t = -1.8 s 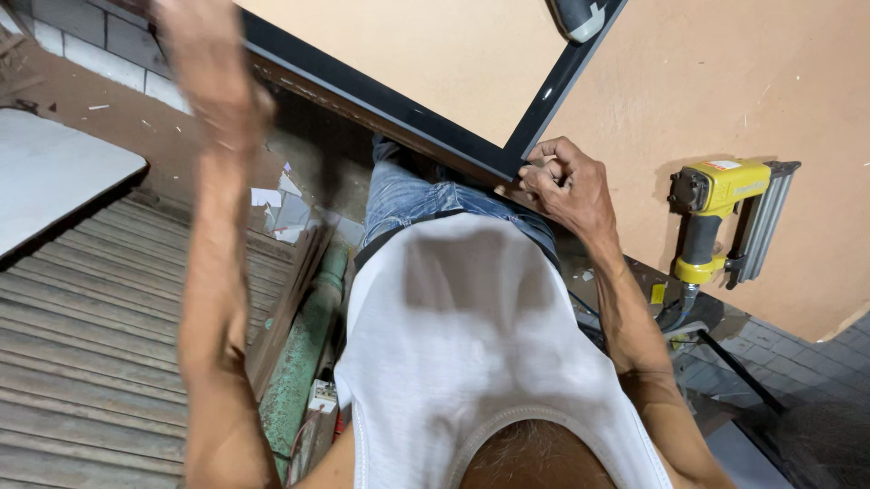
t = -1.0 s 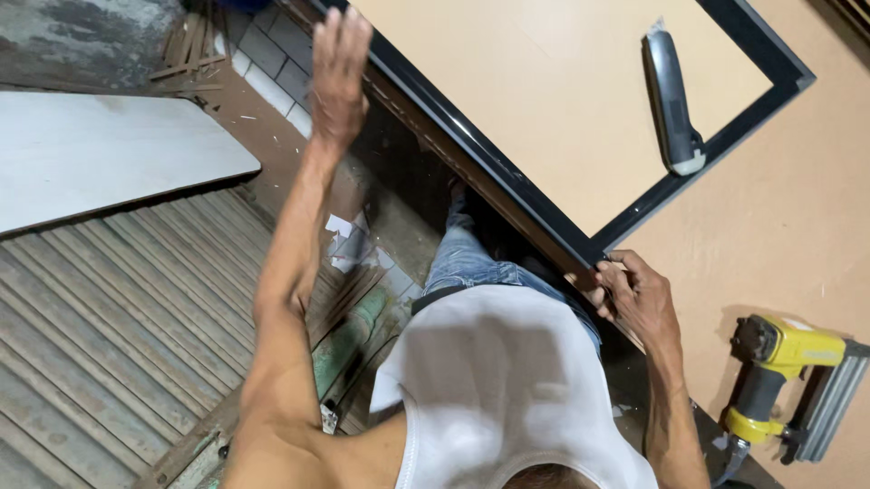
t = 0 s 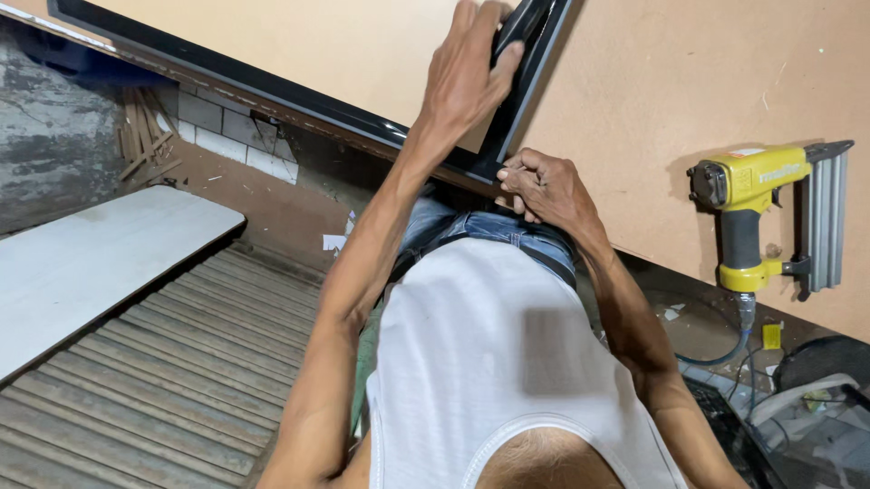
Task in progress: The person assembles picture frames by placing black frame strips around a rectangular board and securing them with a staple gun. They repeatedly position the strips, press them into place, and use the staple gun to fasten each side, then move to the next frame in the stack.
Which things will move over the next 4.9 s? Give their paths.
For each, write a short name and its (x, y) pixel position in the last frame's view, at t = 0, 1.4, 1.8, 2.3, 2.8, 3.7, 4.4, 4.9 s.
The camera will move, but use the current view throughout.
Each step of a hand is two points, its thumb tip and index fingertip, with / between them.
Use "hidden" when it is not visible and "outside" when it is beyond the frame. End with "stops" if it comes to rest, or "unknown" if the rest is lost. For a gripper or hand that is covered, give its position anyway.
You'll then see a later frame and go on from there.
black picture frame with tan backing board: (319, 41) (330, 43) outside outside outside outside stops
black and grey utility knife: (519, 27) (281, 112) outside outside outside (378, 49) stops
roll of black tape: (523, 190) (533, 163) (549, 162) (637, 152) outside (509, 30) outside outside
left hand: (513, 40)/(502, 14) (288, 116)/(281, 104) outside outside outside (466, 24)/outside outside unknown
right hand: (503, 172)/(504, 178) (492, 182)/(535, 140) (501, 162)/(560, 142) (593, 144)/(643, 132) outside (487, 42)/(494, 9) outside outside

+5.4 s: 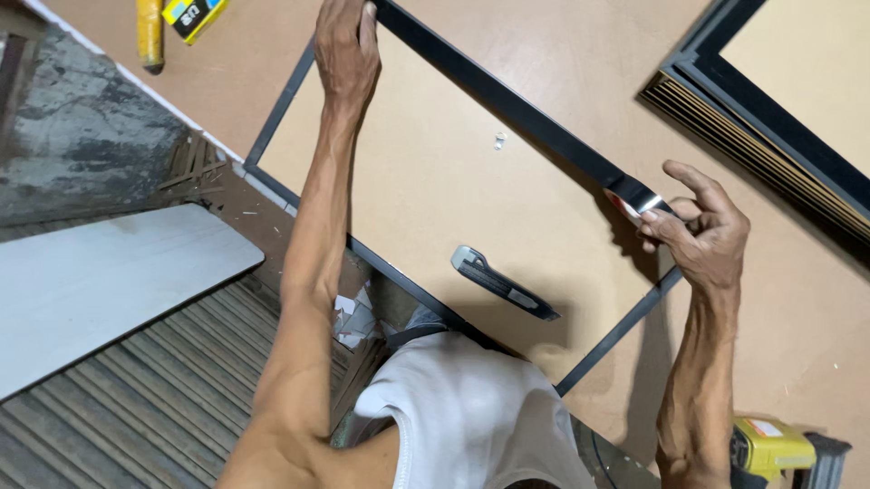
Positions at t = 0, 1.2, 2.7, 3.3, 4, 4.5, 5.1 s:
black and grey utility knife: (503, 283) (503, 283) (574, 290) (655, 269) (490, 280) stops
roll of black tape: (639, 204) (724, 285) (697, 247) (687, 249) (672, 279) (674, 278) (626, 353)
left hand: (372, 1)/outside (396, 82)/(353, 24) (551, 294)/(581, 252) (624, 274)/(657, 230) (595, 163)/(611, 144) (649, 200)/(662, 152) (657, 323)/(659, 311)
right hand: (646, 205)/(670, 164) (709, 263)/(714, 263) (693, 236)/(691, 230) (697, 227)/(691, 226) (625, 270)/(687, 268) (629, 267)/(688, 267) (604, 336)/(655, 337)

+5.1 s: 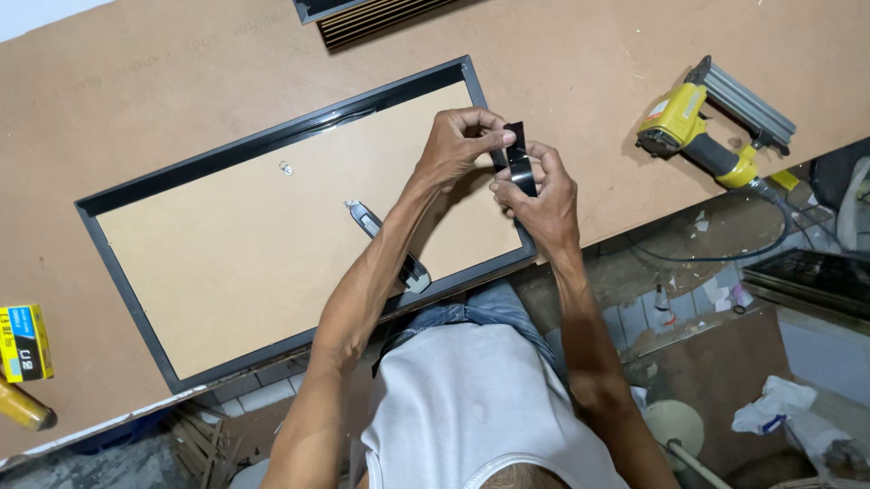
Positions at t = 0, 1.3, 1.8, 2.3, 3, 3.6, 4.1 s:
black and grey utility knife: (387, 246) (387, 246) (387, 246) (387, 246) (387, 246) (493, 251) (497, 271)
roll of black tape: (522, 175) (532, 299) (524, 306) (521, 300) (520, 300) (517, 299) (510, 297)
right hand: (495, 184)/(520, 145) (539, 310)/(550, 285) (524, 313)/(534, 295) (512, 279)/(520, 275) (522, 274)/(515, 280) (519, 270)/(512, 281) (503, 273)/(499, 287)

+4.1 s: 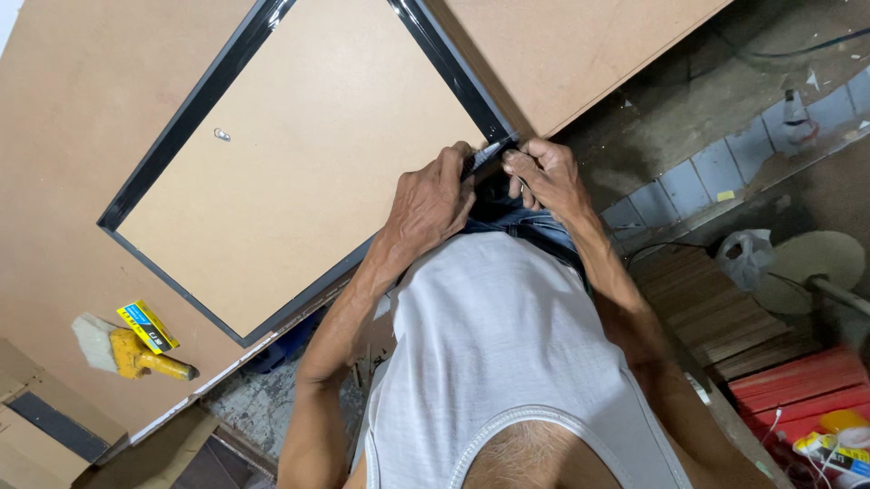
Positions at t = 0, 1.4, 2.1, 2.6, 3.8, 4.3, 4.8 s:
black and grey utility knife: (483, 158) (468, 150) (276, 254) stops
roll of black tape: (523, 179) (608, 161) (282, 283) (236, 303) (219, 292) (318, 348) (317, 344)
left hand: (470, 178)/(470, 141) (488, 176)/(490, 139) (261, 293)/(245, 268) (201, 235)/(199, 233) (183, 201)/(172, 185) unknown
right hand: (507, 154)/(508, 170) (590, 159)/(593, 157) (288, 295)/(285, 271) (230, 318)/(235, 265) (219, 308)/(227, 264) (324, 359)/(328, 341) (305, 324)/(315, 316)

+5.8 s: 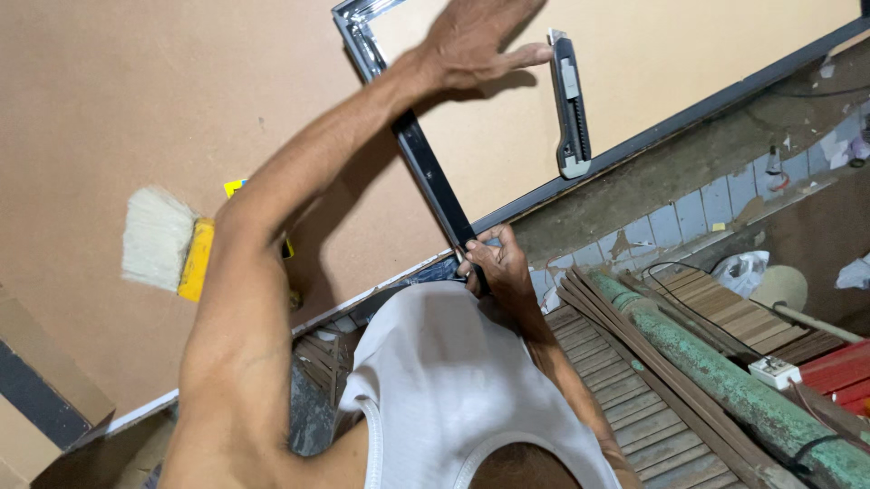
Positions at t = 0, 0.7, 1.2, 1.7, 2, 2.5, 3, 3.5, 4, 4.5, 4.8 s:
black picture frame with tan backing board: (598, 82) (598, 82) (598, 82) (587, 118) (565, 77) (574, 51) (598, 16) outside stops
black and grey utility knife: (568, 106) (480, 207) (414, 223) (424, 211) (350, 109) (298, 83) (323, 25) outside stops
roll of black tape: (477, 269) (479, 269) (479, 268) (516, 289) (840, 127) (853, 28) outside outside (776, 13) (753, 70) (694, 79)
right hand: (470, 244)/(477, 241) (472, 244)/(473, 247) (472, 240)/(476, 243) (524, 276)/(529, 274) (783, 139)/(840, 111) (804, 52)/outside (829, 45)/outside outside (767, 48)/(728, 7) (775, 76)/(712, 35) (711, 81)/(660, 43)

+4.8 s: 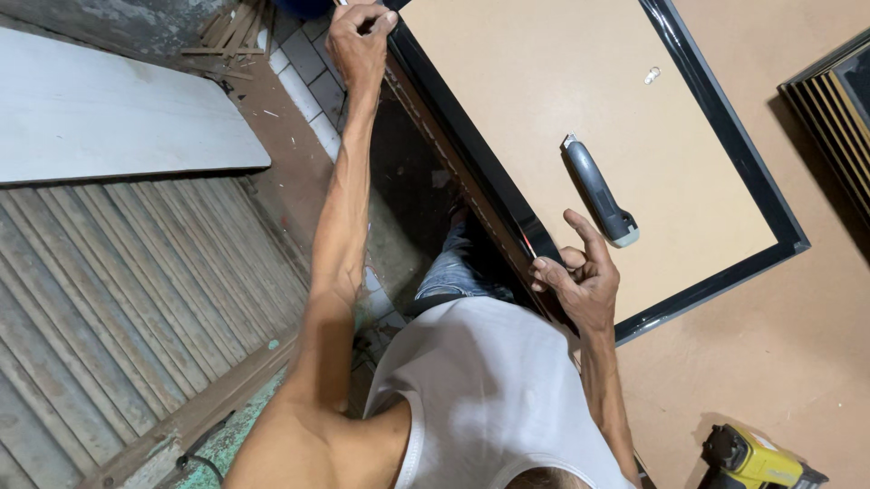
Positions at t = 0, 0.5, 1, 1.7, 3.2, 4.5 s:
roll of black tape: (542, 249) (552, 268) (636, 390) (621, 357) hidden (613, 363)
right hand: (541, 259)/(569, 216) (557, 286)/(583, 242) (620, 371)/(631, 372) (607, 353)/(614, 345) (577, 324)/(584, 327) (609, 337)/(602, 346)

